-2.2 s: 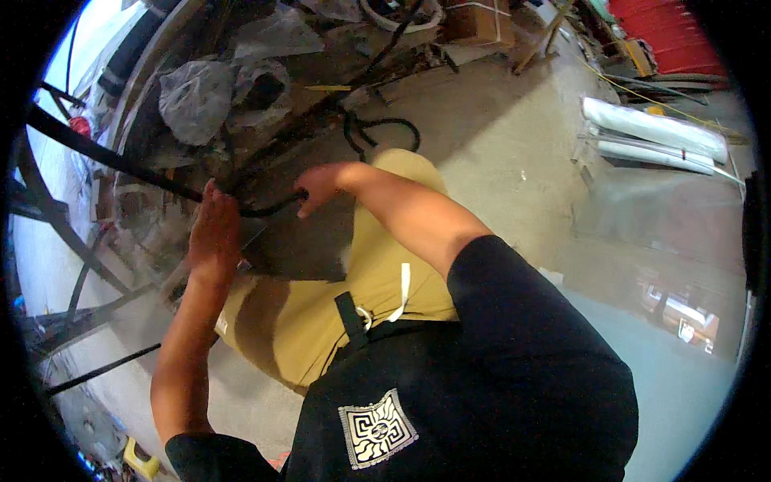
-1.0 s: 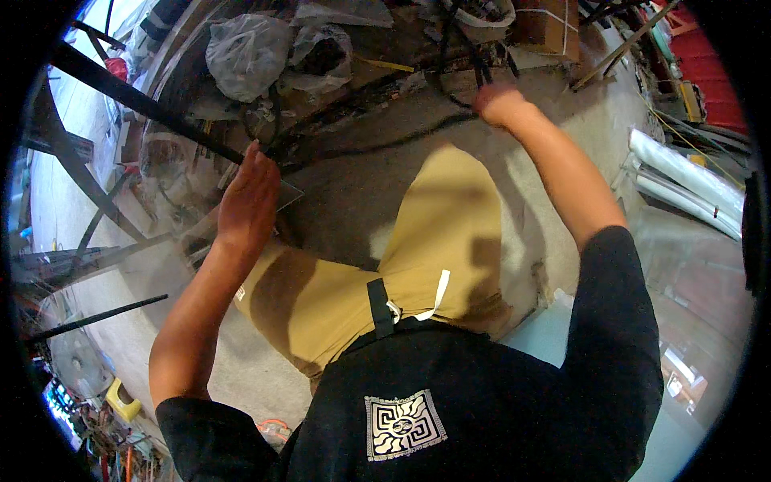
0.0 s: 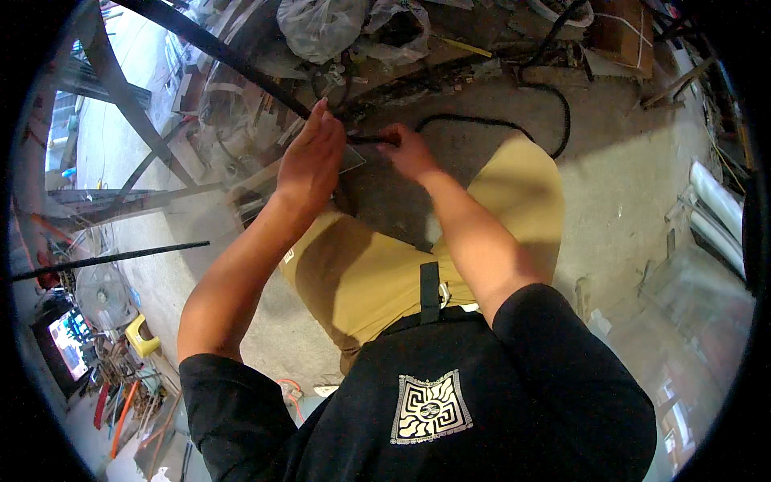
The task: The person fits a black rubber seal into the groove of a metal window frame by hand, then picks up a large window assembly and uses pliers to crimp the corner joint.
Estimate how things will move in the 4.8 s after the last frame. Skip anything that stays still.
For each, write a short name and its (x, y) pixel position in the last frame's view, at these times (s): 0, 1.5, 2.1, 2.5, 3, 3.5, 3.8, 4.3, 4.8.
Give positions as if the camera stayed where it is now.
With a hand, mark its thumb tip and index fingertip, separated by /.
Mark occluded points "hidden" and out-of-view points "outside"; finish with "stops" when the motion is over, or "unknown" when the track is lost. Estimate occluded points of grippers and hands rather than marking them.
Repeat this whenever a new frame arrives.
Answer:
black rubber seal strip: (367, 140) (363, 148) (373, 159) (380, 151) (379, 162) (375, 162) (375, 180) (375, 164) (376, 163)
left hand: (328, 151)/(333, 126) (336, 166)/(345, 138) (348, 168)/(350, 146) (357, 172)/(363, 144) (355, 172)/(356, 149) (352, 173)/(354, 147) (349, 175)/(351, 150) (352, 175)/(358, 150) (360, 177)/(366, 152)
right hand: (377, 150)/(380, 136) (358, 150)/(363, 152) (380, 160)/(380, 159) (377, 151)/(374, 157) (374, 170)/(379, 162) (384, 171)/(386, 165) (382, 183)/(381, 185) (390, 171)/(386, 163) (387, 161)/(388, 159)

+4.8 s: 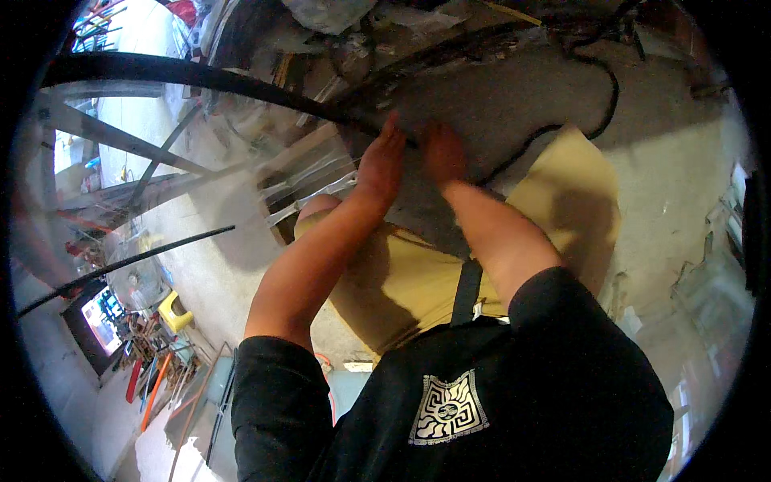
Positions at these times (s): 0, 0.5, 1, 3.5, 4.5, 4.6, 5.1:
black rubber seal strip: (412, 142) (408, 143) (421, 157) (367, 67) stops
left hand: (393, 158)/(400, 129) (396, 156)/(402, 134) (402, 155)/(406, 132) (378, 344)/(371, 329) outside outside outside
right hand: (425, 138)/(426, 134) (404, 155)/(398, 140) (407, 166)/(412, 149) unknown

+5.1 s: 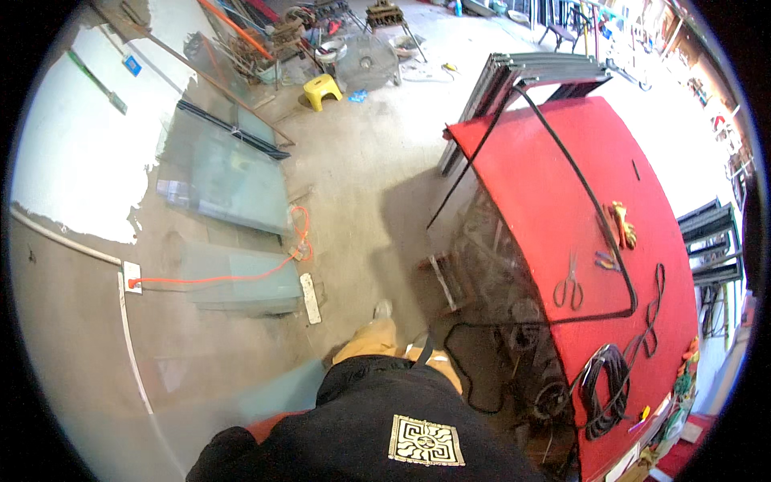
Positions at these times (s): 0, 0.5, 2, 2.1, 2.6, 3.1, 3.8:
left hand: (316, 402)/(317, 403) (291, 375)/(293, 376) (288, 273)/(291, 275) (288, 257)/(290, 258) (317, 167)/(320, 168) (426, 94)/(430, 98) (549, 80)/(546, 92)
right hand: (469, 383)/(469, 380) (439, 405)/(435, 400) (463, 260)/(467, 265) (452, 252)/(455, 256) (424, 264)/(424, 274) (435, 292)/(431, 297) (373, 275)/(366, 276)

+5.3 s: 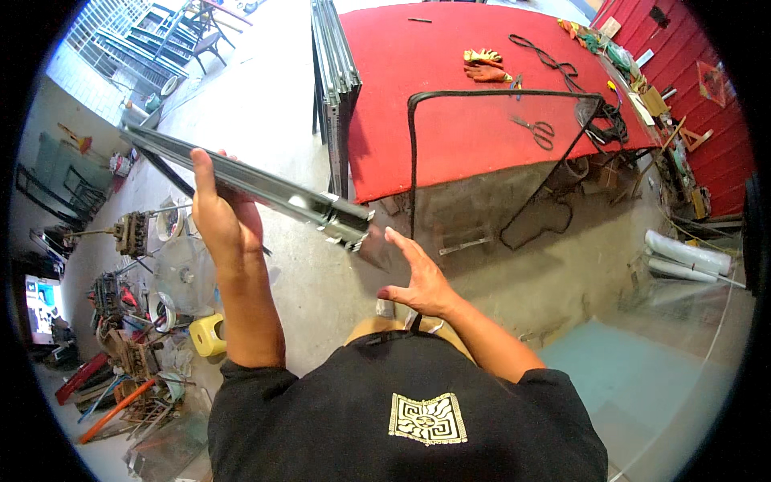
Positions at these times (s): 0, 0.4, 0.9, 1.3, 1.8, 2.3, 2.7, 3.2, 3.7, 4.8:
U-shaped metal window frame: (259, 184) (275, 152) (422, 47) (690, 232) (702, 207) (679, 142) (666, 115) (646, 94) (638, 90) (625, 72)
left hand: (193, 154)/(219, 150) (236, 180)/(239, 163) (385, 225)/(319, 93) (246, 226)/(190, 234) (327, 193)/(310, 196) (326, 118)/(305, 122) (365, 101)/(323, 97) (383, 36)/(347, 30) (396, 32)/(359, 26) (351, 38)/(323, 38)
right hand: (380, 291)/(392, 233) (417, 238)/(441, 208) (534, 252)/(540, 233) (712, 236)/(686, 208) (740, 179)/(722, 162) (687, 135)/(692, 128) (667, 91)/(665, 83) (645, 64)/(640, 63) (643, 58)/(637, 61) (618, 33)/(620, 35)

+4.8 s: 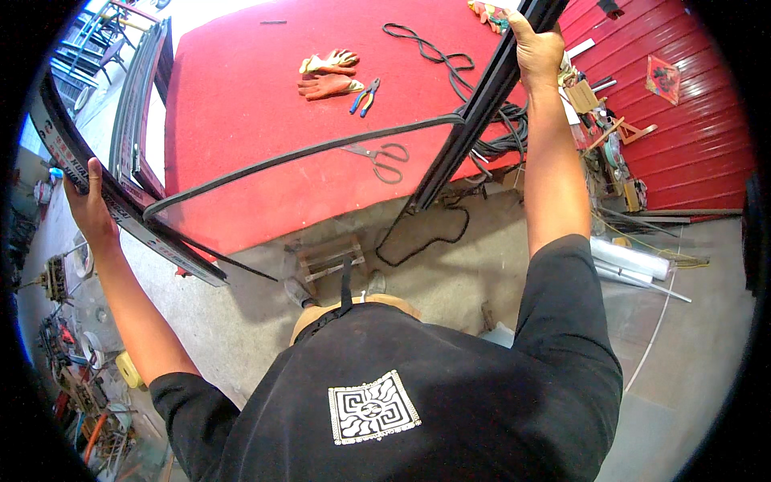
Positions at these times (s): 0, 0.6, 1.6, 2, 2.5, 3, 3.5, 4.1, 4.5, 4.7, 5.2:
U-shaped metal window frame: (494, 84) (498, 103) (521, 166) (538, 216) (528, 203) (541, 190) (578, 150) (363, 89) (379, 98) (357, 108) (353, 143)
left hand: (91, 159)/(83, 156) (85, 189)/(72, 187) (89, 255)/(68, 251) (127, 308)/(102, 294) (138, 304)/(145, 287) (98, 307)/(93, 284) (112, 295)/(118, 283) (129, 305)/(130, 283) (69, 287)/(60, 289) (76, 290)/(80, 292) (108, 278)/(97, 273)
right hand: (508, 12)/(515, 15) (522, 19)/(510, 17) (583, 88)/(577, 70) (571, 142)/(573, 122) (546, 178)/(523, 147) (519, 182)/(507, 163) (577, 144)/(574, 119) (532, 170)/(525, 149) (574, 144)/(576, 126) (539, 138)/(551, 124) (500, 159)/(509, 145)

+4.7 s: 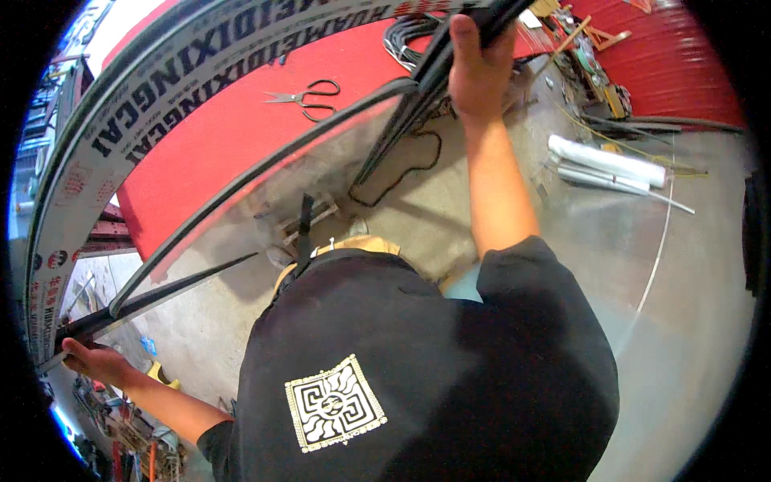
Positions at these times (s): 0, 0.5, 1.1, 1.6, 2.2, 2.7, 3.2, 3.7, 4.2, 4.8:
U-shaped metal window frame: (205, 60) (242, 95) (222, 108) (200, 134) (195, 128) (192, 129) (211, 142) (251, 114) (218, 113) (160, 153)
left hand: (63, 335)/(70, 335) (86, 311)/(81, 311) (93, 306)/(88, 301) (102, 305)/(94, 300) (117, 357)/(103, 351) (186, 474)/(123, 429) (523, 360)/(554, 338) (550, 312)/(572, 281) (431, 217)/(487, 200) (262, 263)/(275, 250)
right hand: (455, 18)/(476, 5) (415, 57)/(432, 42) (397, 68)/(423, 52) (410, 63)/(436, 45) (418, 67)/(444, 50) (413, 64)/(432, 48) (424, 83)/(453, 60) (421, 81)/(435, 67) (405, 72)/(431, 62) (420, 73)/(442, 59)

